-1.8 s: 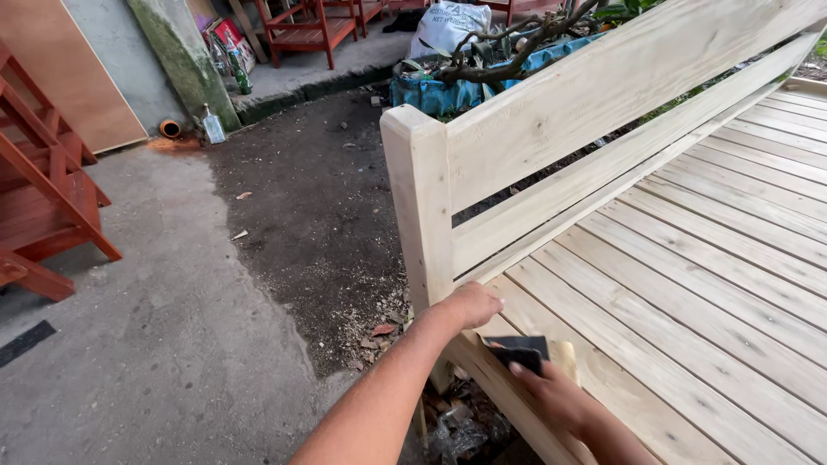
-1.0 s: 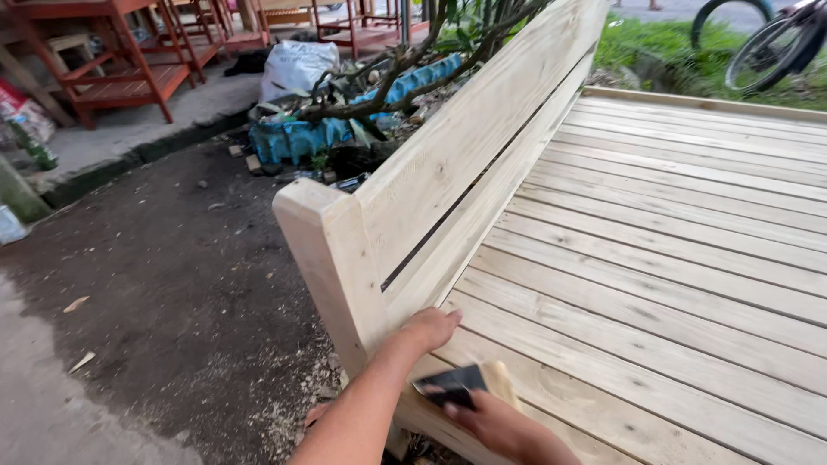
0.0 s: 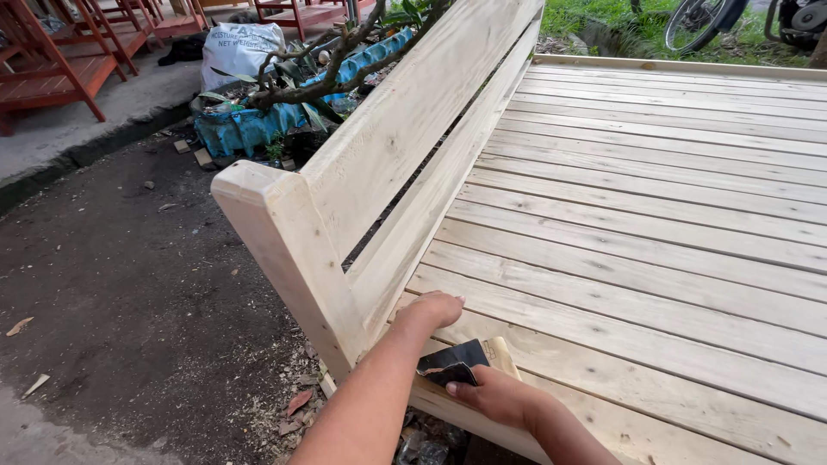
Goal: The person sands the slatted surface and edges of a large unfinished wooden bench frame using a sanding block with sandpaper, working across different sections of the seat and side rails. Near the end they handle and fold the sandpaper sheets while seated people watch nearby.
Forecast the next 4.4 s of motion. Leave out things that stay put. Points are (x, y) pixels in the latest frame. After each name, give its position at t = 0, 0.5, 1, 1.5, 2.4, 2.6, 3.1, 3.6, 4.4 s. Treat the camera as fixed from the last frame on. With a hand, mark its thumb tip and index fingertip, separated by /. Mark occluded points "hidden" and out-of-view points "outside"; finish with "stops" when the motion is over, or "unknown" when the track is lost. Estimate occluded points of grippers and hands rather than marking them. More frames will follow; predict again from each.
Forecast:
folded black and tan sandpaper: (465, 362) (500, 377) (486, 374) (479, 373) (484, 391) (435, 371) (427, 368) (432, 373) (502, 410)
left hand: (458, 297)/(442, 299) (464, 304)/(443, 304) (455, 301)/(438, 302) (451, 299)/(441, 319) (443, 299)/(437, 317) (441, 297)/(436, 315) (440, 300)/(428, 309) (433, 299)/(422, 308) (431, 295)/(419, 305)
right hand: (452, 390)/(452, 385) (500, 396)/(500, 409) (480, 395)/(500, 402) (464, 416)/(440, 389) (456, 430)/(437, 399) (416, 416)/(389, 383) (417, 417)/(377, 380) (422, 417)/(382, 380) (489, 437)/(435, 389)

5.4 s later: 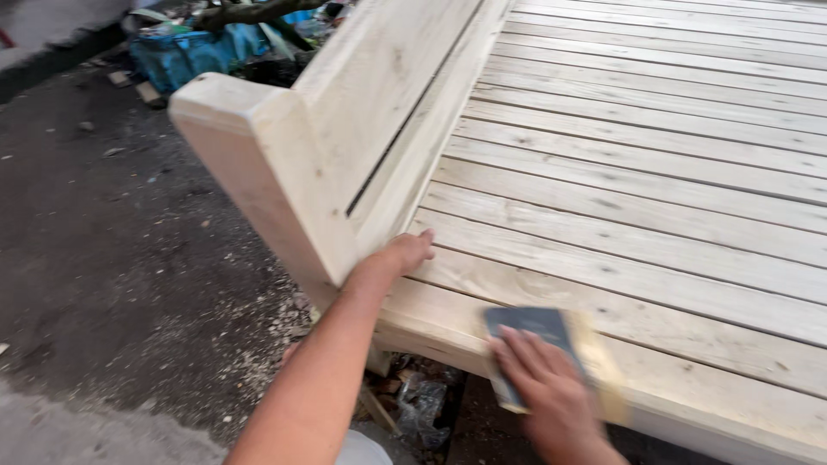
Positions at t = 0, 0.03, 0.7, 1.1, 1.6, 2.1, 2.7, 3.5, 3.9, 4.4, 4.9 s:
folded black and tan sandpaper: (548, 355) (587, 368) (787, 431) (740, 419) outside outside outside (747, 408) (727, 402) (717, 405) (700, 400)
left hand: (434, 232)/(428, 256) (432, 233)/(429, 256) (545, 266)/(544, 256) (547, 270)/(539, 252) (705, 321)/(695, 289) (707, 324)/(695, 295) (688, 312)/(686, 300) (544, 264)/(545, 250) stops
right hand: (537, 394)/(496, 336) (565, 398)/(526, 343) (744, 447)/(719, 390) (712, 445)/(693, 389) outside outside outside (698, 434)/(687, 413) (686, 408)/(701, 429) (665, 417)/(662, 407) (663, 432)/(643, 389)

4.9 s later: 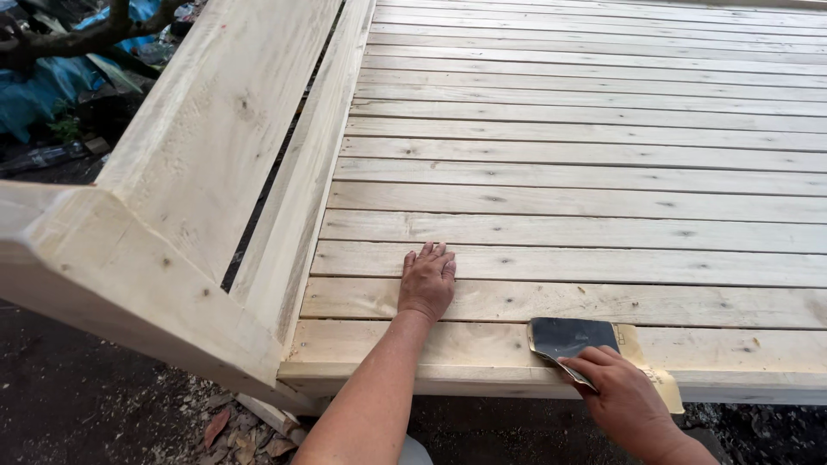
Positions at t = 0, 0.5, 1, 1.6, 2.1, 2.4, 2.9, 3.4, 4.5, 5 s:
folded black and tan sandpaper: (591, 349) (608, 350) (496, 313) (525, 328) (514, 324) (557, 327) (551, 329) (528, 331) (555, 332) (484, 305)
left hand: (452, 261)/(451, 252) (448, 257)/(450, 253) (477, 277)/(496, 249) (511, 366)/(507, 356) (505, 357)/(498, 348) (606, 379)/(605, 360) (586, 376)/(580, 360) (552, 367)/(538, 351) (585, 381)/(586, 362) (516, 344)/(518, 323)
right hand: (571, 384)/(549, 353) (589, 389)/(565, 354) (500, 336)/(500, 333) (600, 287)/(585, 303) (612, 286)/(595, 298) (604, 289)/(589, 301) (601, 285)/(579, 298) (591, 287)/(572, 308) (615, 276)/(584, 297) (624, 277)/(588, 292)

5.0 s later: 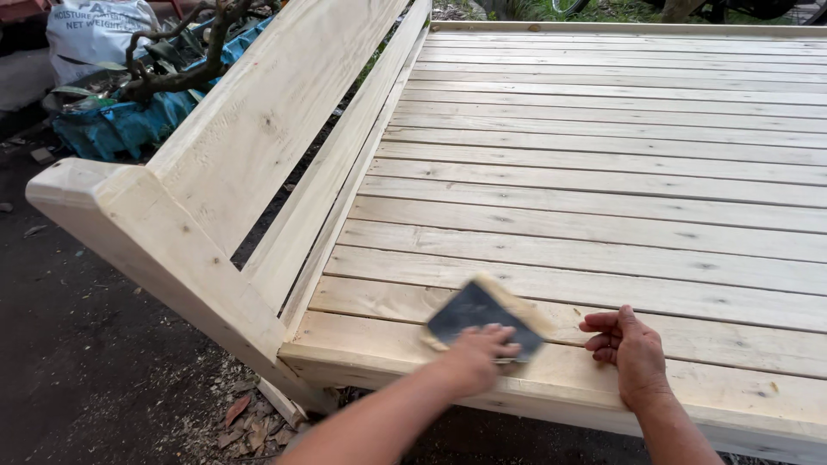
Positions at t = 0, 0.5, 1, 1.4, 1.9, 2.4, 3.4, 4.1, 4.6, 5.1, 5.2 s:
folded black and tan sandpaper: (483, 323) (384, 297) (366, 293) (503, 294) (529, 302) (507, 305) (486, 300) (366, 282) (357, 280) (446, 292) (430, 291)
left hand: (511, 364)/(518, 345) (413, 307)/(417, 291) (398, 294)/(397, 281) (525, 314)/(539, 289) (539, 330)/(552, 320) (513, 341)/(526, 325) (510, 328)/(523, 311) (371, 317)/(379, 319) (358, 311)/(365, 317) (462, 329)/(465, 329) (439, 323)/(445, 328)
right hand: (628, 306)/(591, 320) (633, 307)/(593, 321) (644, 308)/(604, 317) (658, 311)/(623, 313) (655, 312)/(618, 317) (633, 308)/(601, 320) (621, 305)/(594, 318) (628, 306)/(603, 313) (620, 306)/(596, 317) (641, 310)/(613, 317) (645, 310)/(615, 315)

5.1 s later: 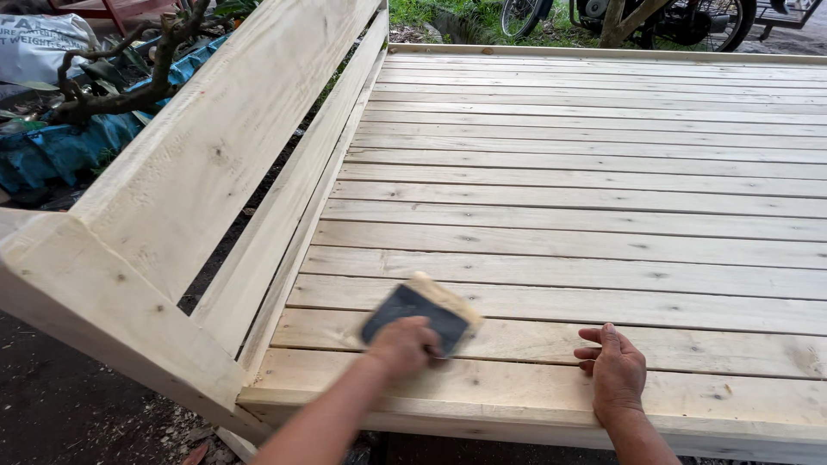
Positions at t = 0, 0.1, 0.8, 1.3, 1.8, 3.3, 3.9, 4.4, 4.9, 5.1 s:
folded black and tan sandpaper: (419, 318) (401, 317) (411, 312) (580, 333) (529, 319) (336, 293) (335, 275) (431, 275) (414, 267) (422, 278)
left hand: (436, 355)/(440, 355) (413, 350)/(419, 355) (435, 334)/(436, 313) (594, 358)/(612, 333) (551, 339)/(563, 310) (383, 299)/(379, 267) (372, 275)/(374, 251) (443, 295)/(465, 266) (430, 292)/(445, 259) (435, 311)/(454, 275)
right hand: (608, 324)/(583, 332) (612, 324)/(584, 330) (646, 320)/(656, 319) (646, 321)/(648, 317) (614, 325)/(614, 311) (601, 355)/(623, 331) (589, 356)/(601, 338) stops

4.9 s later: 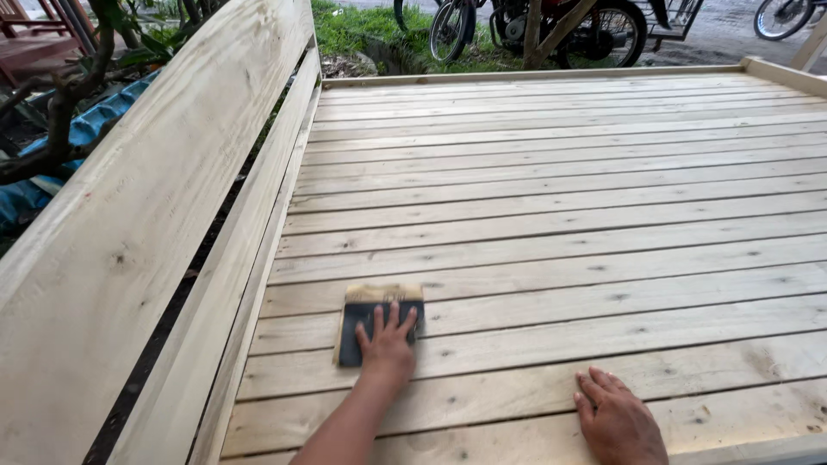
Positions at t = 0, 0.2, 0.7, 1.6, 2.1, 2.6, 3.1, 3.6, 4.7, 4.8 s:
folded black and tan sandpaper: (380, 323) (390, 334) (556, 356) (534, 369) (538, 385) (548, 415) (488, 422) (579, 409) (539, 411) (508, 422)
left hand: (402, 349)/(412, 309) (410, 369)/(424, 325) (582, 412)/(606, 380) (551, 414)/(573, 394) (555, 433)/(572, 411) outside/(580, 455) outside (598, 456)/(619, 454) (561, 460)/(573, 442) (522, 463)/(517, 453)
right hand: (580, 392)/(584, 370) (578, 394)/(581, 375) (632, 385)/(630, 365) (661, 403)/(675, 385) (674, 404)/(672, 387) (693, 406)/(686, 383) (704, 411)/(691, 386) (702, 404)/(688, 385) (647, 393)/(635, 386) (646, 394)/(635, 388)

